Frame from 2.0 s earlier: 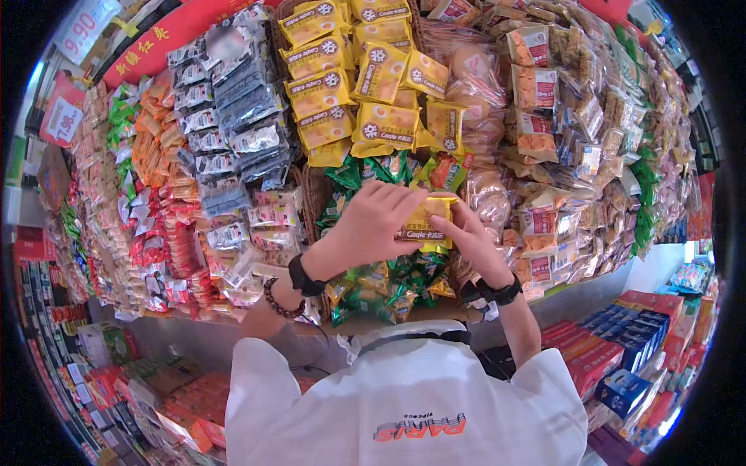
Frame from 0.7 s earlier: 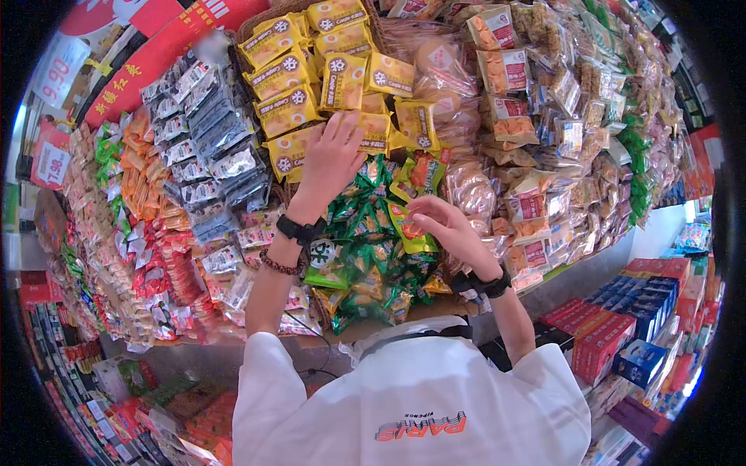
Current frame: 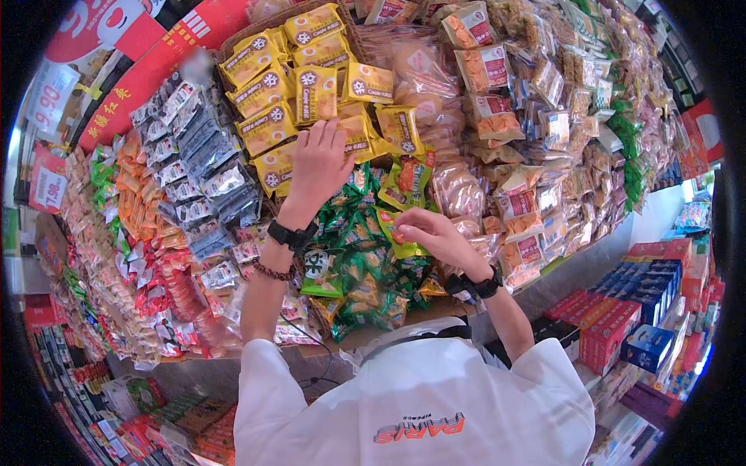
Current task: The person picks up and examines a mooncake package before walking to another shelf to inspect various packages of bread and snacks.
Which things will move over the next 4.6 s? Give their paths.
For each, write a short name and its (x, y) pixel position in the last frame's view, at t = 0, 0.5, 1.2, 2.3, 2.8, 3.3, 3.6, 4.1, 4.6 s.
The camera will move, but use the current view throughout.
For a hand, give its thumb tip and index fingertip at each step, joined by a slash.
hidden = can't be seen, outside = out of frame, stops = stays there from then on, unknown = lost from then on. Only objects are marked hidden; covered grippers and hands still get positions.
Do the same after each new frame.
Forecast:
yellow cake packet: (399, 129) (399, 129) (417, 116) (320, 46) (320, 52) stops
yellow cake packet: (369, 84) (369, 84) (369, 84) (369, 84) (374, 82) (334, 14) (318, 12) (315, 15) (353, 38)
left hand: (350, 154)/(341, 133) (351, 165)/(342, 139) (361, 173)/(343, 138) (309, 63)/(306, 42) (368, 102)/(375, 69) (332, 39)/(327, 12) (314, 28)/(311, 8) (300, 11)/(300, 5) (318, 239)/(342, 246)
right hand: (402, 230)/(394, 226) (425, 163)/(425, 141) (452, 111)/(457, 111) (427, 163)/(427, 156) (428, 163)/(427, 157) (423, 168)/(421, 162) (428, 170)/(427, 169) (423, 178)/(422, 176) (479, 229)/(475, 224)

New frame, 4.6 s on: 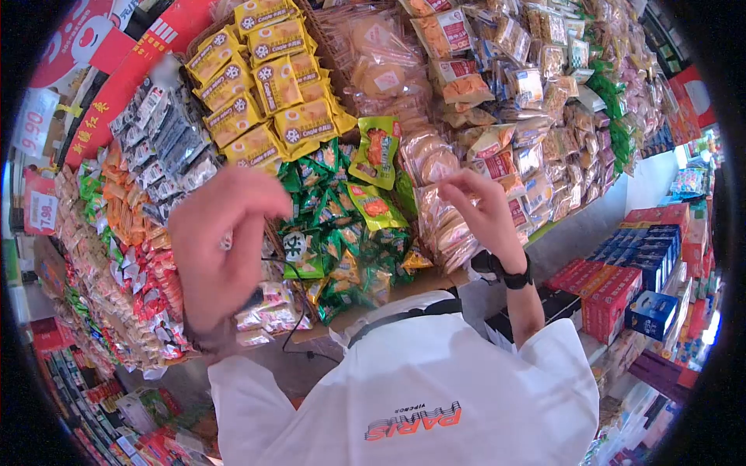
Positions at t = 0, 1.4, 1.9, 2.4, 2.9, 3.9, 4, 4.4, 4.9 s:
lime-green meat snack pouch: (375, 206) (393, 205) (382, 207) (400, 234) (364, 280) (340, 339) (341, 340) (348, 323) (302, 301)
right hand: (446, 190)/(443, 185) (378, 234)/(365, 210) (382, 214)/(364, 197) (434, 215)/(420, 203) (396, 288)/(397, 251) (348, 352)/(349, 342) (349, 351)/(349, 342) (355, 337)/(359, 326) (370, 215)/(369, 192)

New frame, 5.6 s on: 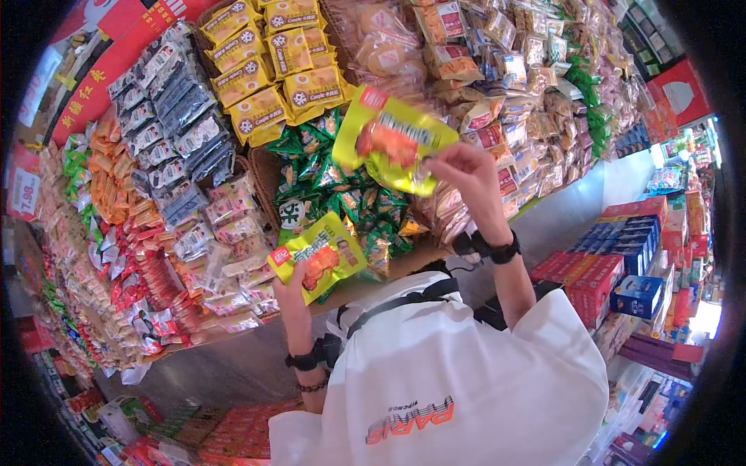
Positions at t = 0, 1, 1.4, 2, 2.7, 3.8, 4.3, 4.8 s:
lime-green meat snack pouch: (317, 257) (319, 305) (322, 303) hidden hidden hidden hidden hidden
lime-green meat snack pouch: (393, 141) (317, 284) (316, 282) (313, 265) hidden hidden hidden hidden
lime-green meat snack pouch: (395, 163) (395, 163) (384, 138) (361, 228) (319, 261) (301, 265) (304, 263) (315, 258)
lime-green meat snack pouch: hidden (366, 165) (366, 165) (366, 165) (365, 160) (395, 179) (385, 148) (384, 146)
left hand: (299, 260)/(294, 256) (304, 298)/(296, 296) (303, 297)/(297, 294) (317, 260)/(313, 250) (300, 287)/(297, 279) (282, 289)/(289, 274) (291, 290)/(290, 277) (294, 285)/(296, 273)
right hand: (429, 164)/(429, 163) (391, 130)/(390, 115) (395, 122)/(398, 110) (387, 213)/(388, 209) (379, 191)/(373, 181) (422, 191)/(415, 176) (375, 192)/(370, 170) (385, 175)/(375, 151)

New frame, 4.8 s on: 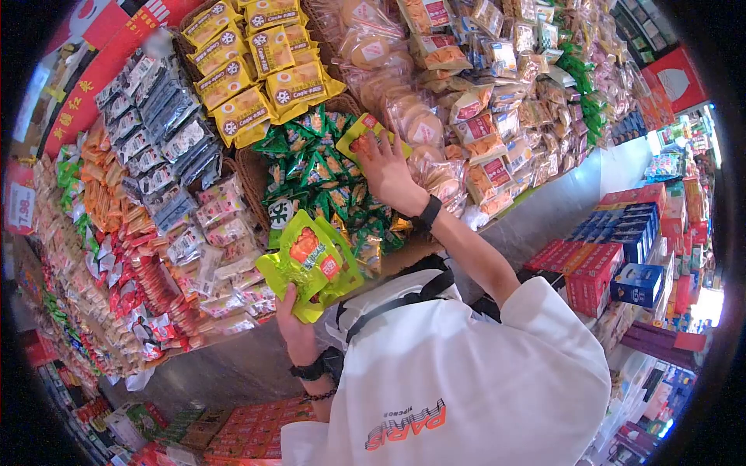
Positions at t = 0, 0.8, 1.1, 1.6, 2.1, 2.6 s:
lime-green meat snack pouch: (305, 257) (307, 251) (334, 200) (371, 155) (370, 146) (375, 147)
lime-green meat snack pouch: (371, 141) (370, 148) (348, 118) stops
left hand: (284, 286)/(287, 273) (295, 283)/(291, 269) (310, 226)/(305, 217) (343, 134)/(322, 107) (362, 157)/(332, 137) (366, 171)/(330, 156)
right hand: (373, 170)/(362, 146) (367, 172)/(357, 145) (398, 168)/(393, 161) (433, 166)/(434, 147) (396, 187)/(392, 148) (400, 195)/(385, 168)

